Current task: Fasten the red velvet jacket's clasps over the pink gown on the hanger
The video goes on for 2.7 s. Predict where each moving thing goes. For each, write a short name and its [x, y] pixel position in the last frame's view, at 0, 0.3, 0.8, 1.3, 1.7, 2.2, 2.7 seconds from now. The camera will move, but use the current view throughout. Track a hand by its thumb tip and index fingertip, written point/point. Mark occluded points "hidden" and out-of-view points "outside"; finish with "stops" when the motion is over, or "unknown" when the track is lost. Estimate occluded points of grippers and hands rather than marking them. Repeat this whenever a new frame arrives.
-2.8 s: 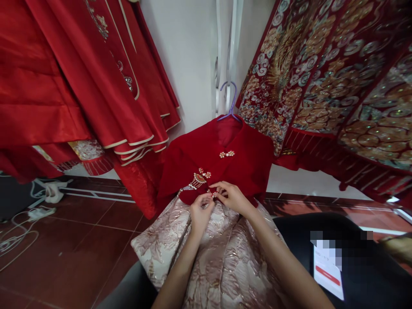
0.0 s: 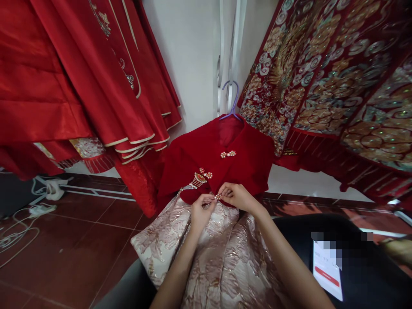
left hand: [216, 200]/[215, 198] [216, 199]/[214, 198] [215, 199]/[215, 199] [207, 173]/[207, 174] [204, 173]/[204, 172] [213, 166]/[210, 170] [231, 155]/[230, 153]
right hand: [222, 197]/[220, 196] [221, 197]/[219, 196] [221, 198]/[220, 196] [228, 201]/[227, 196] [227, 201]/[227, 197] [231, 205]/[229, 201] [243, 192]/[241, 190]

